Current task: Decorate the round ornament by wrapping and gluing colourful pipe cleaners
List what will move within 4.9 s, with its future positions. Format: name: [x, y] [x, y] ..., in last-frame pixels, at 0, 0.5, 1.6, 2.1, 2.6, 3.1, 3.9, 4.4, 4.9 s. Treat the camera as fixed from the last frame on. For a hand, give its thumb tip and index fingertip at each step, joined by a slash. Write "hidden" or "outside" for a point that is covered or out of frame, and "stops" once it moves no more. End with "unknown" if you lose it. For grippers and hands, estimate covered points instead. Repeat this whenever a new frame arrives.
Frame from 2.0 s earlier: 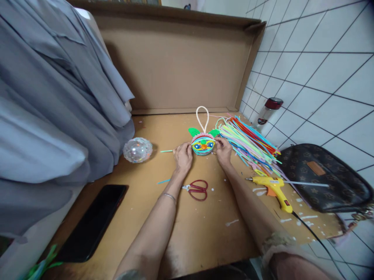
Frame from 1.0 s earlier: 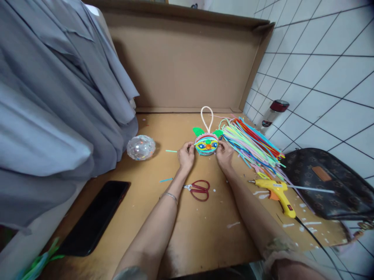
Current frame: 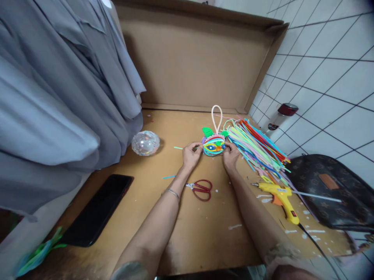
long light green pipe cleaner: [180, 148] [177, 149] [199, 144] stops

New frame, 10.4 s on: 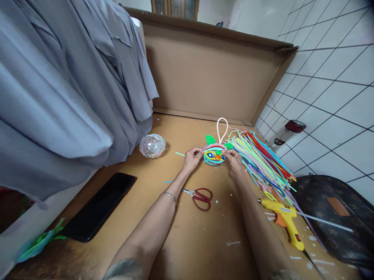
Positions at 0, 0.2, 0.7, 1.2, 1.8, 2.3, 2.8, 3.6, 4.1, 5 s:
red-handled scissors: [199, 198] [199, 198] [199, 198] [199, 198] [199, 198] [199, 198] [194, 192] [197, 182] [198, 184] [200, 185]
long light green pipe cleaner: [203, 151] [204, 151] [204, 151] [207, 152] [211, 146] [195, 149] [168, 175] [173, 180] [183, 187] [185, 189]
left hand: [204, 152]/[203, 154] [203, 152]/[203, 154] [203, 153]/[203, 154] [203, 152]/[200, 154] [200, 150]/[198, 153] [186, 151]/[183, 154] [178, 156]/[170, 164] [188, 162]/[182, 166] [194, 169]/[189, 173] [195, 176]/[191, 176]
right hand: [222, 150]/[227, 156] [221, 149]/[227, 156] [220, 149]/[226, 156] [227, 148]/[226, 155] [229, 148]/[227, 154] [238, 164]/[233, 166] [198, 194]/[197, 193] [195, 182]/[196, 172] [191, 185]/[192, 174] [192, 184]/[194, 175]

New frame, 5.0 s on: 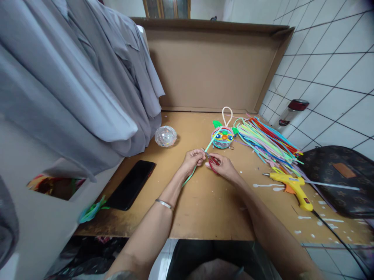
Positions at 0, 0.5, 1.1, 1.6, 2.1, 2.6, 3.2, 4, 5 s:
red-handled scissors: [212, 160] [213, 162] [215, 168] [220, 160] [222, 163] stops
yellow hot glue gun: [291, 184] [291, 184] [291, 184] [291, 184] [291, 184] [291, 184] [291, 184] [291, 184] [321, 164]
long light green pipe cleaner: [202, 156] [196, 164] [176, 174] stops
short light green pipe cleaner piece: hidden [215, 140] [209, 140] [183, 131] [205, 137] [222, 149] [221, 153] [213, 159] [231, 166]
left hand: [207, 155]/[203, 156] [201, 150]/[197, 147] [209, 155]/[211, 159] [193, 145]/[192, 144] [209, 150]/[206, 151] [219, 159]/[215, 165] [215, 159]/[213, 162] [215, 160]/[214, 161] [241, 159]/[237, 158]
right hand: [205, 165]/[205, 157] [208, 164]/[208, 161] [206, 168]/[206, 168] [214, 164]/[212, 162] [214, 157]/[209, 154] [217, 151]/[215, 155] [234, 145]/[232, 147] [230, 154]/[225, 160] [306, 163]/[312, 167]

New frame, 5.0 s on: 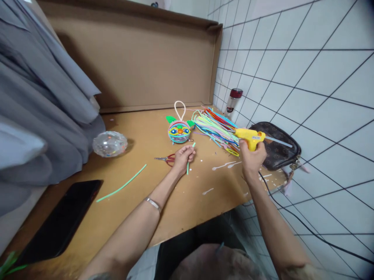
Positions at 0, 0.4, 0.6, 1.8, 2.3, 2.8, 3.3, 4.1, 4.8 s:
yellow hot glue gun: [251, 138] [216, 138] [213, 140] [208, 143] stops
right hand: [242, 140]/[247, 142] [207, 142]/[209, 145] [208, 146]/[209, 150] [204, 149]/[206, 151] stops

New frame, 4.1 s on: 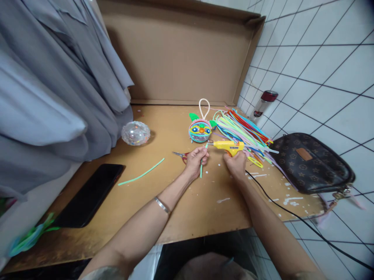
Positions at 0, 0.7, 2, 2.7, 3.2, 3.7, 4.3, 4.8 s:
yellow hot glue gun: [230, 147] [230, 147] [230, 147] [232, 146] [237, 146] [249, 163] [257, 163] [257, 163]
short light green pipe cleaner piece: [202, 160] [202, 160] [202, 160] [202, 160] [203, 160] [201, 158] [199, 156] [197, 153]
left hand: [210, 148]/[207, 150] [210, 148]/[207, 150] [210, 149]/[207, 150] [211, 149]/[207, 150] [210, 148]/[207, 150] [204, 145]/[206, 149] [201, 143]/[202, 149] [199, 140]/[198, 146]
right hand: [225, 153]/[228, 157] [225, 154]/[228, 157] [225, 153]/[228, 156] [226, 153]/[229, 156] [230, 153]/[236, 153] [250, 169]/[253, 173] [229, 152]/[228, 150] [213, 131]/[217, 130]

